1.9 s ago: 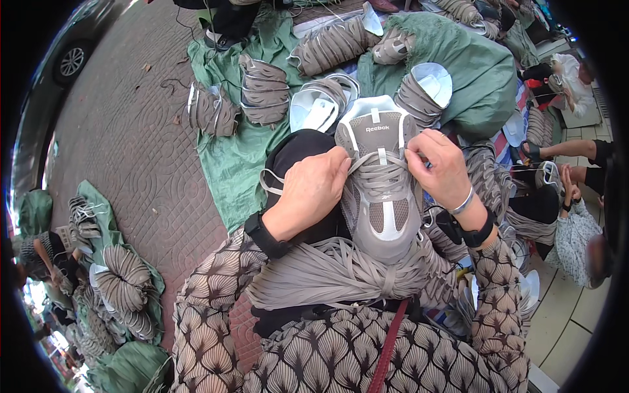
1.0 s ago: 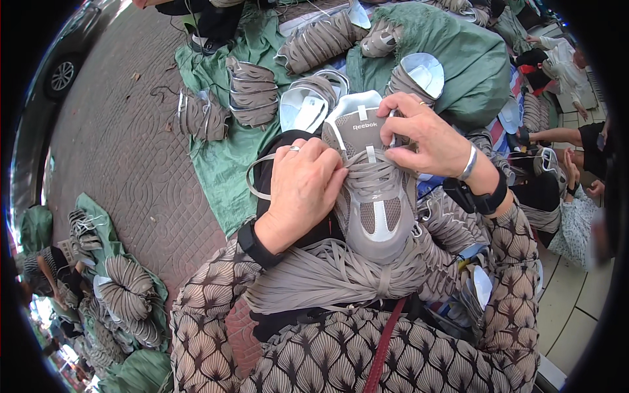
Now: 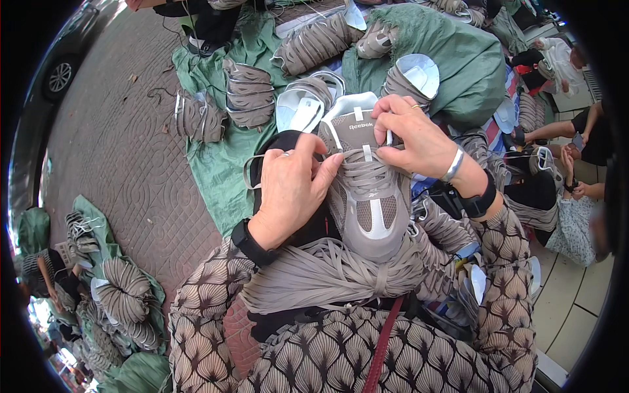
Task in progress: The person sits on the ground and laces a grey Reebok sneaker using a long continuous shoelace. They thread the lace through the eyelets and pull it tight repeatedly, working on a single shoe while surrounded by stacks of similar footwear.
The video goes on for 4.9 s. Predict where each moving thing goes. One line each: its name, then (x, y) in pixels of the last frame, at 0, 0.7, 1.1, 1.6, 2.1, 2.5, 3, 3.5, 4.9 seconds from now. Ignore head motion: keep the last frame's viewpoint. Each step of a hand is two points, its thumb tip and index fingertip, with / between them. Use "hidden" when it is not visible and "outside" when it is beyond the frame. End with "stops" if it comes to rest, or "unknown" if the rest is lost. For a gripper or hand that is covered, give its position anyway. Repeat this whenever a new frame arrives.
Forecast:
left hand: (333, 157)/(319, 157) (338, 155)/(344, 175) (334, 157)/(322, 162) (312, 153)/(310, 144) (327, 168)/(325, 156) (329, 165)/(331, 157) (340, 38)/(342, 45) (361, 15)/(371, 30) (330, 145)/(326, 140)
right hand: (385, 149)/(388, 138) (386, 148)/(387, 143) (380, 144)/(387, 142) (410, 151)/(389, 129) (407, 150)/(393, 132) (402, 164)/(405, 153) (357, 21)/(351, 28) outside (389, 41)/(376, 52)

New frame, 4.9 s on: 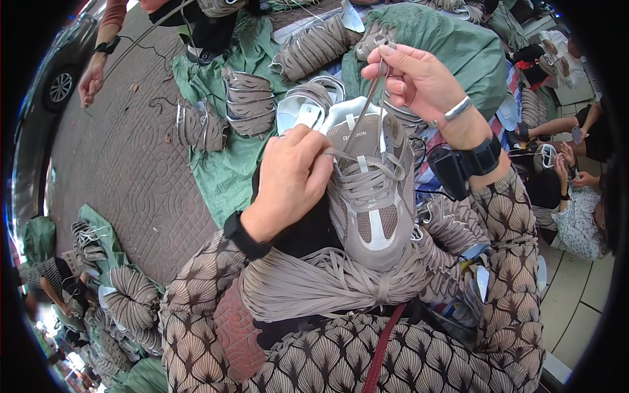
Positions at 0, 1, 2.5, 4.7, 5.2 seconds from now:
left hand: (328, 158)/(325, 153) (368, 124)/(359, 132) (232, 166)/(232, 147) (335, 50)/(337, 55) (314, 39)/(320, 47)
right hand: (385, 48)/(372, 60) outside/(368, 5) (431, 138)/(421, 138) (351, 49)/(352, 55) (369, 140)/(354, 136)

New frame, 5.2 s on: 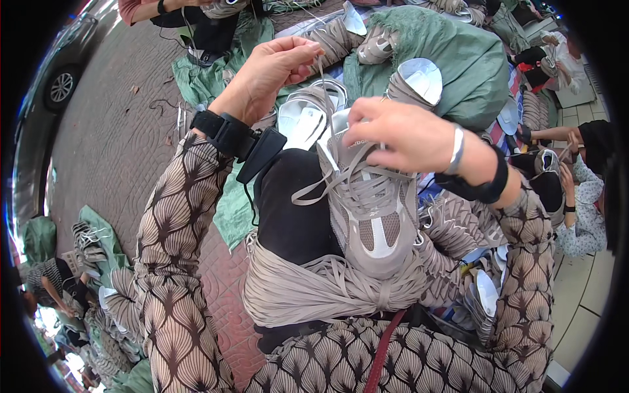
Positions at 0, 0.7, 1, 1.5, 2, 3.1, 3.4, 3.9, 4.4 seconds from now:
grey shoelace: (358, 181) (360, 174) (360, 175) (365, 175) (363, 170) (365, 175) (358, 168) (362, 175) (314, 175)
left hand: (317, 44)/(322, 52) outside/(340, 0) outside/(336, 4) (339, 118)/(344, 112) (251, 185)/(250, 184) (366, 146)/(364, 142) (283, 115)/(282, 112) (315, 134)/(312, 113) (217, 191)/(221, 199)
right hand: (371, 147)/(356, 143) outside/(327, 1) (342, 17)/(323, 25) (431, 11)/(412, 3) (439, 75)/(437, 63) (391, 126)/(387, 121) (412, 121)/(390, 115) (393, 133)/(384, 133) (332, 177)/(330, 169)

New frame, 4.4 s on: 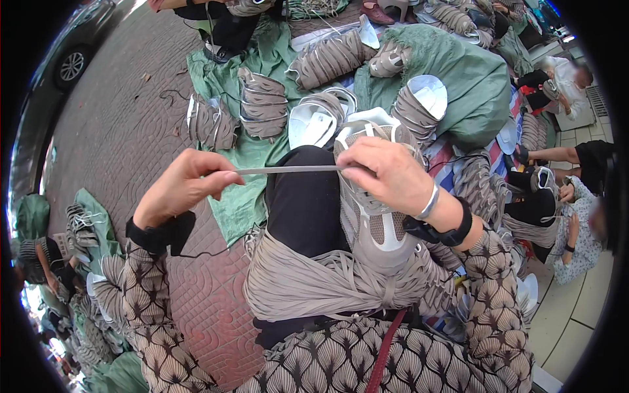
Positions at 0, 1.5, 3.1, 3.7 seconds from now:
grey shoelace: (334, 169) (365, 182) (373, 171) (366, 154)
left hand: (237, 175)/(239, 185) (347, 154)/(344, 146) (339, 176)/(344, 168) (375, 257)/(395, 219)
right hand: (350, 173)/(349, 164) (370, 208)/(370, 205) (408, 172)/(409, 167) (404, 196)/(400, 170)

